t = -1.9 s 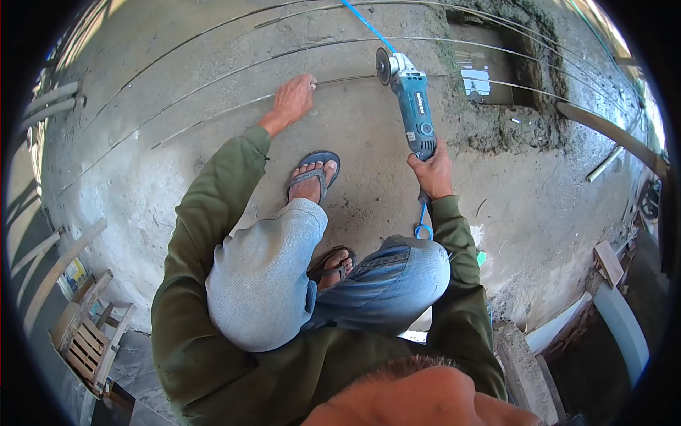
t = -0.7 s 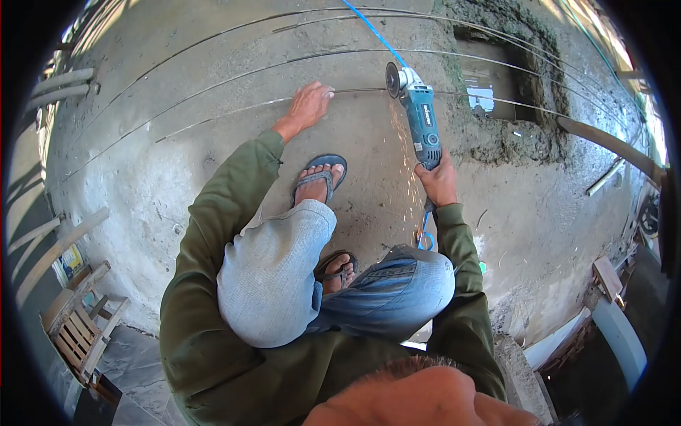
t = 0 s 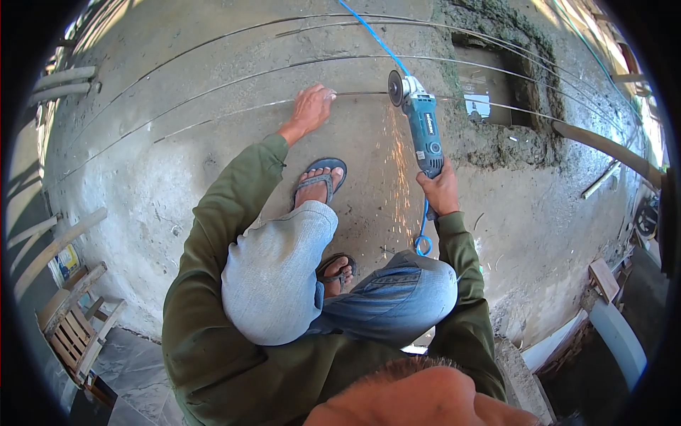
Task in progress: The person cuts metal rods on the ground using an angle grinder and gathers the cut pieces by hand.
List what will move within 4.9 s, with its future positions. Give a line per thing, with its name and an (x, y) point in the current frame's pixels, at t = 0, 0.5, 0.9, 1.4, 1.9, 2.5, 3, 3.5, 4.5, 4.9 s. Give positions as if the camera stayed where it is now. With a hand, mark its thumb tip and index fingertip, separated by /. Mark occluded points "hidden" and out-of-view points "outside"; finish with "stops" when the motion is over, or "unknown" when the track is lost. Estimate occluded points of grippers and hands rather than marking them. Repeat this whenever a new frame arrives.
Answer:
teal angle grinder: (424, 128) (425, 130) (425, 129) (426, 129) (426, 126) (428, 129) (428, 128) (428, 127) (429, 127) (443, 124)

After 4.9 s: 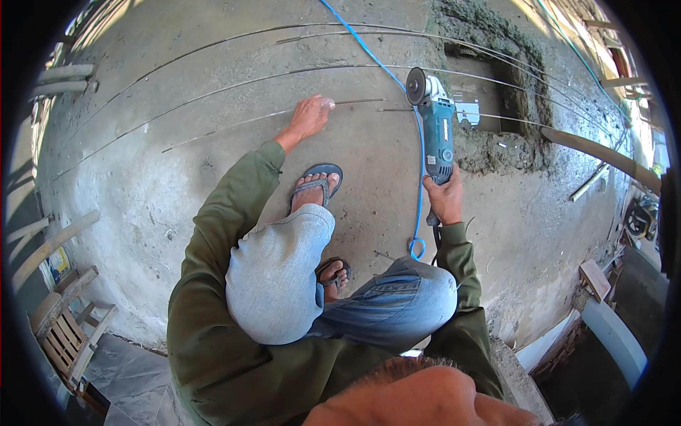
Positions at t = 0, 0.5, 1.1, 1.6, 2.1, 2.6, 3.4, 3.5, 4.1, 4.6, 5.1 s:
teal angle grinder: (437, 131) (466, 163) (467, 180) (501, 168) (499, 126) (508, 133) (489, 125) (488, 123) (476, 124) (470, 115) (464, 109)
short thin metal rod: (271, 115) (247, 148) (169, 195) (184, 135) (175, 133) (167, 127) (262, 91) (249, 92) (159, 138) (245, 88) (153, 135)
long thin metal rod: (355, 66) (355, 66) (355, 66) (355, 66) (355, 66) (355, 66) (371, 76) (356, 74) (265, 88) (301, 87) (271, 81)
left hand: (331, 106)/(330, 105) (301, 133)/(300, 129) (197, 154)/(199, 149) (210, 110)/(207, 100) (200, 109)/(195, 105) (188, 102)/(187, 100) (315, 85)/(313, 79) (293, 87)/(289, 82) (184, 113)/(185, 112) (290, 91)/(289, 87) (184, 107)/(183, 105)
right hand: (427, 177)/(439, 164) (443, 199)/(455, 195) (441, 218)/(451, 206) (467, 198)/(480, 196) (459, 163)/(471, 166) (469, 163)/(473, 174) (455, 162)/(459, 173) (453, 165)/(457, 173) (453, 159)/(450, 168) (445, 144)/(442, 157) (441, 148)/(437, 162)

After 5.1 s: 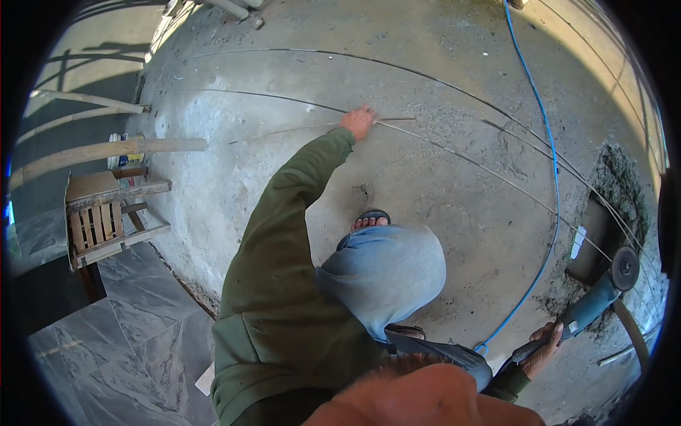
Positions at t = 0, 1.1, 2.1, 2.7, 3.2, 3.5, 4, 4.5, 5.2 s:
teal angle grinder: (588, 307) (584, 312) (584, 304) (581, 293) (580, 297) (577, 297) (572, 287) (573, 286) (568, 283)
short thin metal rod: (322, 126) (425, 146) (463, 177) (355, 147) (425, 161) (421, 155) (317, 150) (397, 161) (412, 182)
long thin metal rod: (468, 161) (542, 211) (540, 219) (510, 198) (496, 202) (497, 199) (459, 185) (483, 193) (496, 201)
left hand: (370, 121)/(369, 117) (452, 172)/(452, 158) (489, 196)/(493, 189) (388, 156)/(391, 152) (464, 191)/(463, 189) (470, 184)/(466, 178) (349, 159)/(349, 155) (437, 182)/(438, 178) (471, 219)/(462, 197)
right hand: (561, 324)/(551, 328) (555, 332)/(557, 326) (554, 326)/(556, 319) (550, 320)/(547, 323) (554, 318)/(545, 321) (552, 319)/(542, 325) (547, 310)/(539, 317) (548, 308)/(541, 311) (543, 310)/(538, 311)

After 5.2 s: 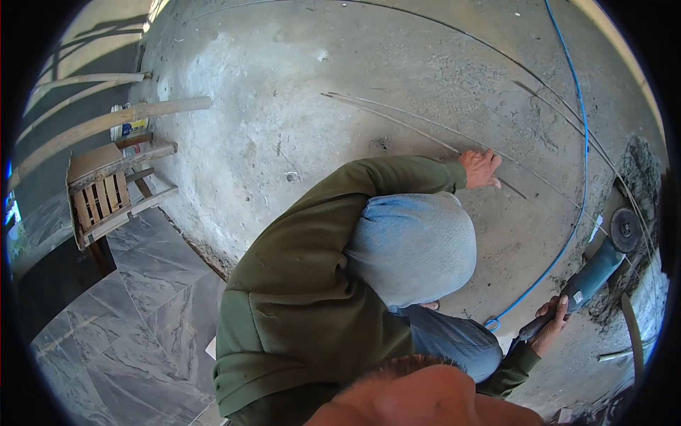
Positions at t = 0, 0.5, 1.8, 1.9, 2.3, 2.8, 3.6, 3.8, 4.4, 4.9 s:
teal angle grinder: (593, 275) (593, 281) (586, 275) (586, 273) (585, 270) (578, 268) (550, 245) (550, 237) (549, 228) (549, 226)
short thin metal rod: (436, 140) (441, 130) (446, 129) (445, 127) (444, 127) (450, 130) stops
long thin metal rod: (527, 170) (533, 172) (536, 176) (535, 175) (534, 174) (544, 179) (548, 184) (545, 182) (541, 180) (540, 179)
left hand: (498, 186)/(490, 161) (489, 164)/(496, 161) (492, 154)/(493, 149) (492, 154)/(492, 150) (488, 153)/(492, 150) (491, 153)/(492, 148) stops
right hand: (565, 299)/(559, 298) (563, 304)/(558, 303) (558, 299)/(555, 301) (558, 298)/(554, 301) (558, 297)/(553, 301) (550, 293)/(553, 295) (528, 277)/(536, 272) (529, 271)/(537, 265) (530, 260)/(543, 251) (530, 260)/(543, 250)

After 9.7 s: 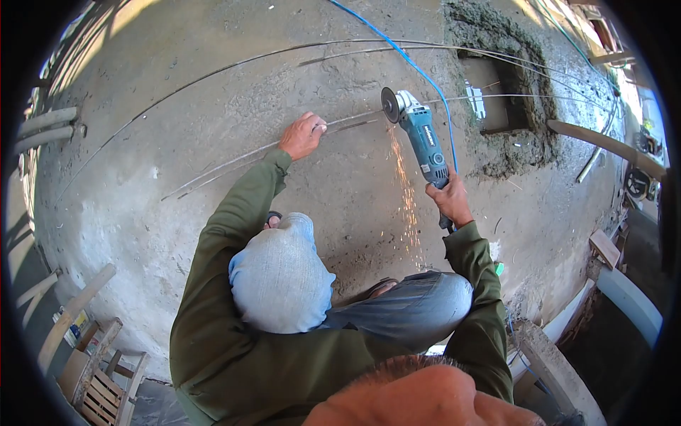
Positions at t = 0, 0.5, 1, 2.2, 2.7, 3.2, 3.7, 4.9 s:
teal angle grinder: (424, 142) (424, 141) (426, 143) (425, 139) (424, 139) (426, 139) (468, 147) (511, 190)
long thin metal rod: (382, 110) (382, 110) (384, 110) (386, 109) (386, 110) (494, 104) stops
short thin metal rod: hidden hidden hidden hidden hidden (267, 148) (245, 126) (255, 123)
left hand: (323, 127)/(321, 125) (323, 128)/(321, 127) (322, 126)/(321, 124) (323, 127)/(321, 125) (322, 127)/(322, 126) (322, 130)/(322, 128) (284, 109)/(284, 104) (407, 132)/(405, 126)
right hand: (430, 186)/(436, 169) (429, 187)/(438, 170) (430, 190)/(438, 172) (431, 186)/(438, 172) (431, 185)/(438, 166) (428, 185)/(436, 169) (452, 189)/(461, 183) (486, 224)/(491, 220)

